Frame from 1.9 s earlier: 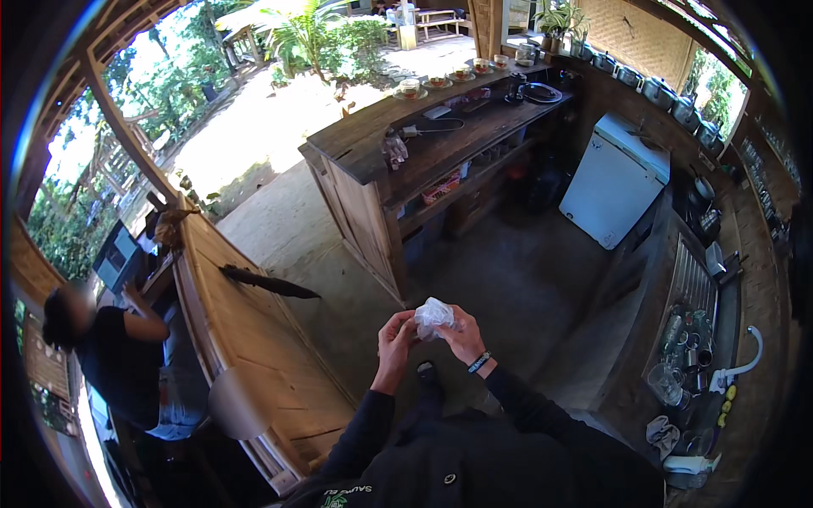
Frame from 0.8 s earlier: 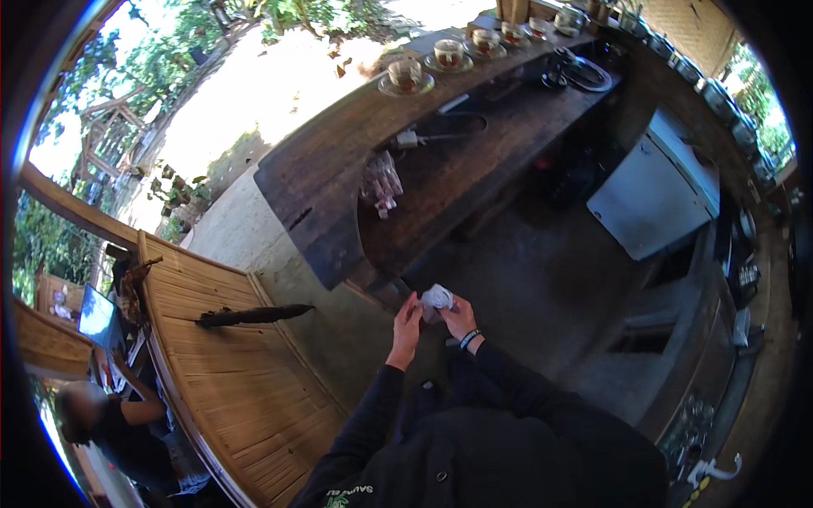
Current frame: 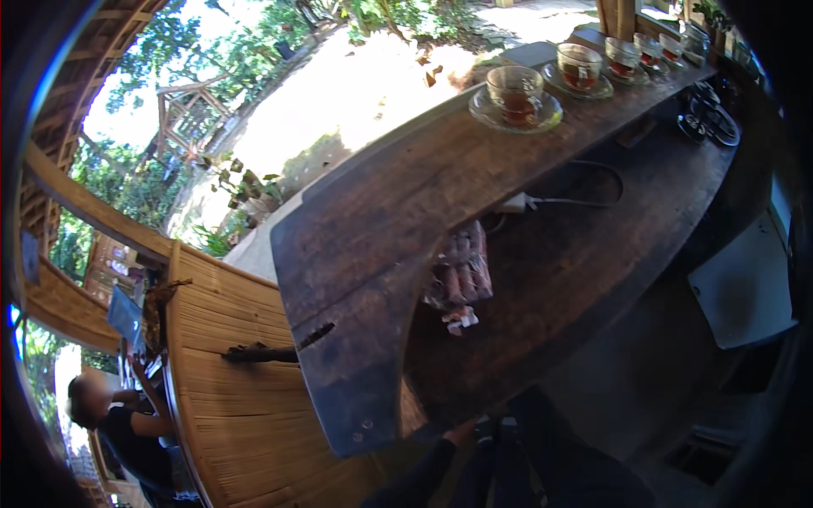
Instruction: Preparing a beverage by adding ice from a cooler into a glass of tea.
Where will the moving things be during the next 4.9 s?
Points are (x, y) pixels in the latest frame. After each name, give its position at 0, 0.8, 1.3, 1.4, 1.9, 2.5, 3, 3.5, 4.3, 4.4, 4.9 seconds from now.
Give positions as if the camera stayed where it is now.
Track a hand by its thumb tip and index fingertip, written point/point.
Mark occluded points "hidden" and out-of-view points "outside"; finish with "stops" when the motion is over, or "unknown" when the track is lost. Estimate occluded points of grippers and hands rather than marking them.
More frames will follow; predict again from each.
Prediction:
glass cup of tea with saucer: (516, 99) (516, 99) (516, 99) (516, 99) (516, 99) (516, 99) (516, 99) (514, 101) (502, 115) (479, 121) (331, 308)
left hand: (474, 429)/(476, 414) (440, 442)/(446, 427) (480, 427)/(490, 415) (486, 426)/(494, 419) (529, 421)/(535, 426) (475, 188)/(483, 180) (452, 127)/(459, 131) (463, 134)/(459, 133) (445, 156)/(442, 153) (425, 172)/(423, 166) (325, 351)/(323, 338)
right hand: (464, 339)/(463, 339) (454, 351)/(452, 353) (548, 369)/(543, 371) (564, 385)/(558, 386) (592, 401)/(591, 398) (583, 182)/(576, 184) (551, 123)/(552, 124) (543, 118)/(545, 120) (526, 127)/(529, 127) (512, 136)/(513, 133) (403, 255)/(404, 247)

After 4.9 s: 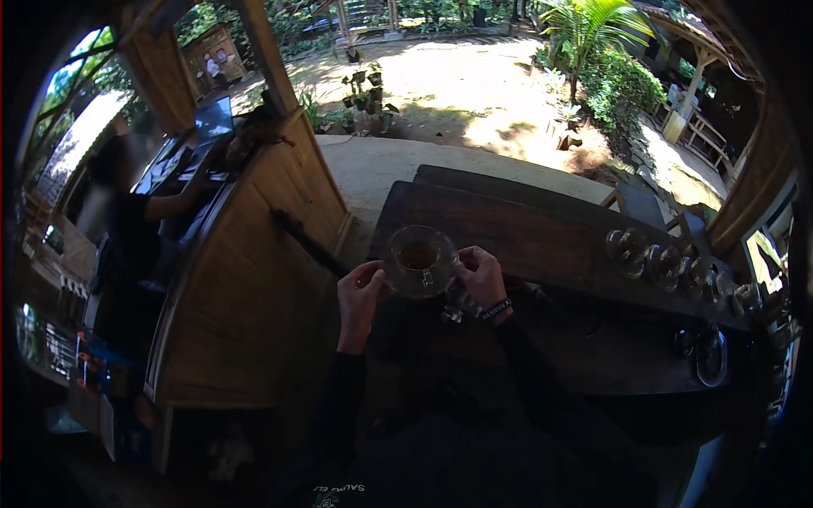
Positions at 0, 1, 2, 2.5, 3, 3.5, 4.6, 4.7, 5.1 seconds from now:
glass cup of tea with saucer: (419, 260) (184, 430) (136, 462) (124, 459) (115, 450) (106, 440) (106, 445) (105, 445) (110, 452)
left hand: (382, 272)/(384, 264) (192, 445)/(190, 439) (151, 480)/(151, 478) (135, 474)/(135, 472) (126, 466)/(126, 465) (117, 457)/(118, 457) (112, 456)/(106, 440) (111, 457)/(106, 441) (117, 462)/(112, 448)
right hand: (455, 261)/(458, 257) (207, 402)/(209, 398) (144, 442)/(146, 442) (132, 440)/(134, 440) (122, 435)/(125, 435) (112, 426)/(113, 426) (112, 432)/(114, 432) (112, 432)/(114, 432) (109, 424)/(112, 424)

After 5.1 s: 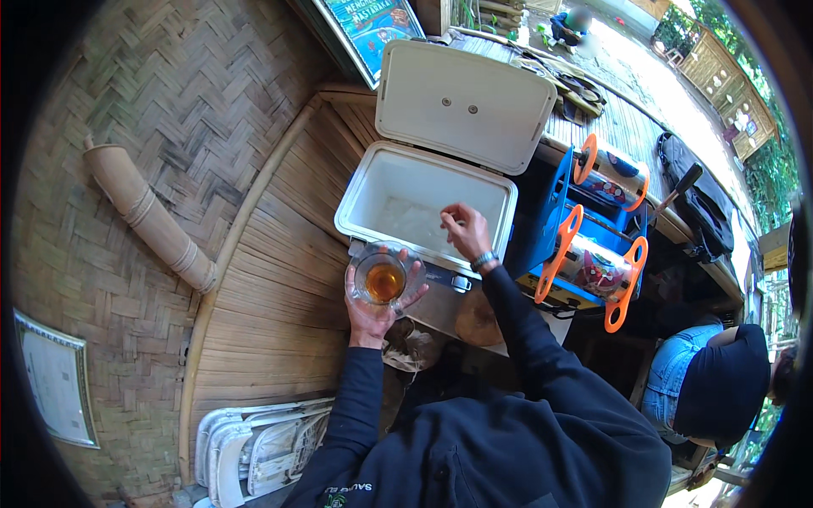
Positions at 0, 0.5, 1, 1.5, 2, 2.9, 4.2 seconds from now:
glass cup of tea with saucer: (384, 279) (384, 287) (385, 295) (389, 299) (392, 302) (397, 301) hidden
metal ice scoop: hidden hidden hidden (429, 262) (425, 262) hidden (432, 209)
right hand: (444, 214)/(444, 215) (432, 239)/(435, 240) (456, 257)/(454, 252) (454, 258)/(451, 254) (443, 268)/(442, 261) (436, 267)/(444, 258) (446, 207)/(448, 207)

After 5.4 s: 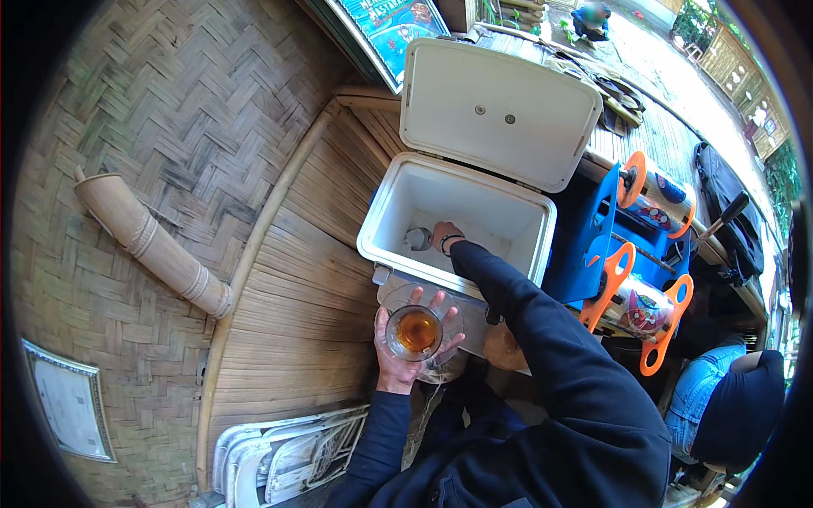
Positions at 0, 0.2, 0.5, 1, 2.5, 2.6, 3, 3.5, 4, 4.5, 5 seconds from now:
glass cup of tea with saucer: hidden hidden (413, 326) (413, 319) (408, 305) (408, 305) (412, 308) (409, 304) (409, 305) (413, 305) (416, 309)
metal ice scoop: (418, 239) (425, 243) (421, 250) (423, 246) (444, 260) (445, 269) (449, 295) (443, 299) (448, 300) stops
right hand: (429, 241)/(439, 236) (436, 248)/(445, 247) (433, 253)/(439, 256) (439, 246)/(442, 251) (479, 270)/(476, 275) (481, 279)/(477, 283) (483, 302)/(486, 300) (480, 308)/(486, 300) (485, 308)/(491, 301) (492, 307)/(496, 303) (486, 312)/(491, 304)

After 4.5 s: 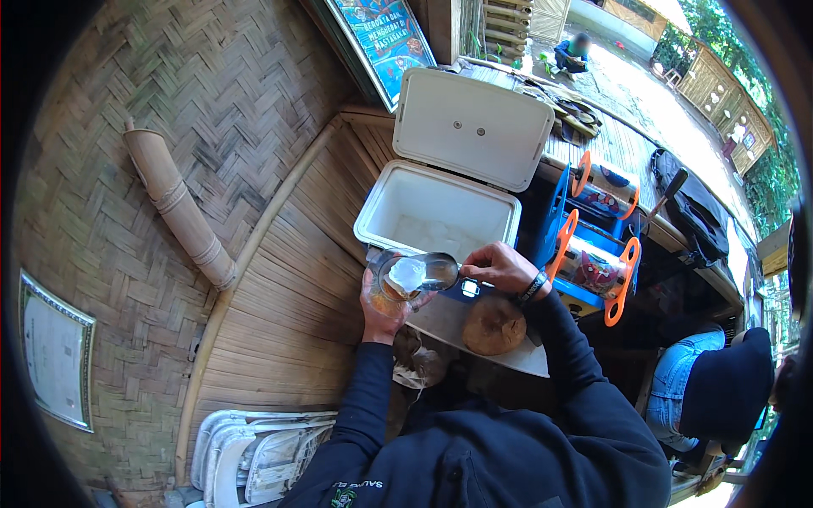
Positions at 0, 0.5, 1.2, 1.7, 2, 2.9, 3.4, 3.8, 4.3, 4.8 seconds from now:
glass cup of tea with saucer: (396, 282) (399, 283) (402, 282) (384, 297) (373, 303) (389, 299) stops
metal ice scoop: (431, 271) (427, 274) (427, 254) (428, 223) (429, 247) (429, 229) (415, 230) (412, 233) (414, 233) (415, 222)
left hand: (368, 270)/(398, 255) (373, 271)/(403, 258) (369, 269)/(399, 253) (353, 288)/(382, 269) (342, 293)/(372, 272) (359, 284)/(389, 266) stops
right hand: (463, 270)/(467, 272) (459, 275)/(463, 274) (459, 263)/(456, 268) (448, 230)/(448, 235) (444, 245)/(448, 249) (434, 229)/(444, 229) (421, 227)/(430, 224) (420, 234)/(427, 235) (426, 232)/(430, 230) (421, 223)/(424, 222)

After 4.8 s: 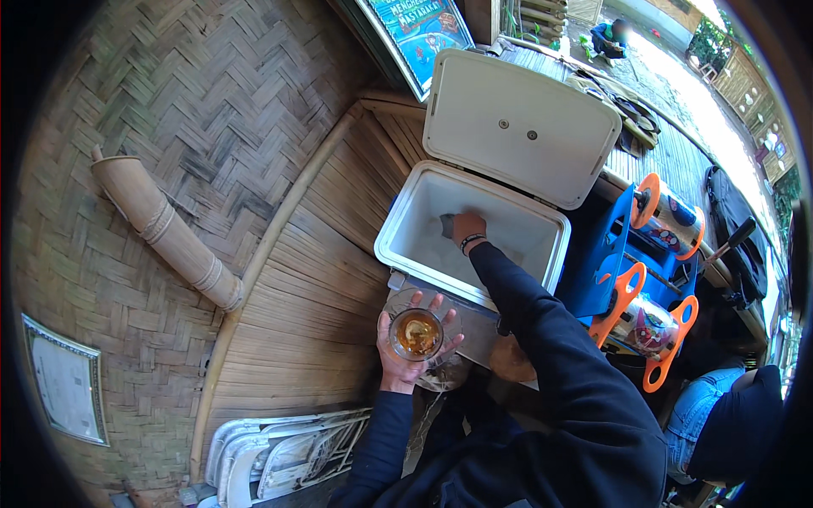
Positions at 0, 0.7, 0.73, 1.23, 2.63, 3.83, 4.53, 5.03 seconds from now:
glass cup of tea with saucer: (418, 333) (424, 332) (423, 330) (423, 330) hidden (427, 315) stops
metal ice scoop: (448, 225) (439, 227) (437, 227) (434, 246) (429, 254) (455, 285) (467, 322) (476, 281)
right hand: (454, 226)/(458, 225) (445, 228)/(447, 229) (444, 229)/(447, 229) (441, 240)/(445, 239) (450, 262)/(448, 262) (494, 296)/(496, 288) (512, 328)/(520, 315) (518, 300)/(525, 290)

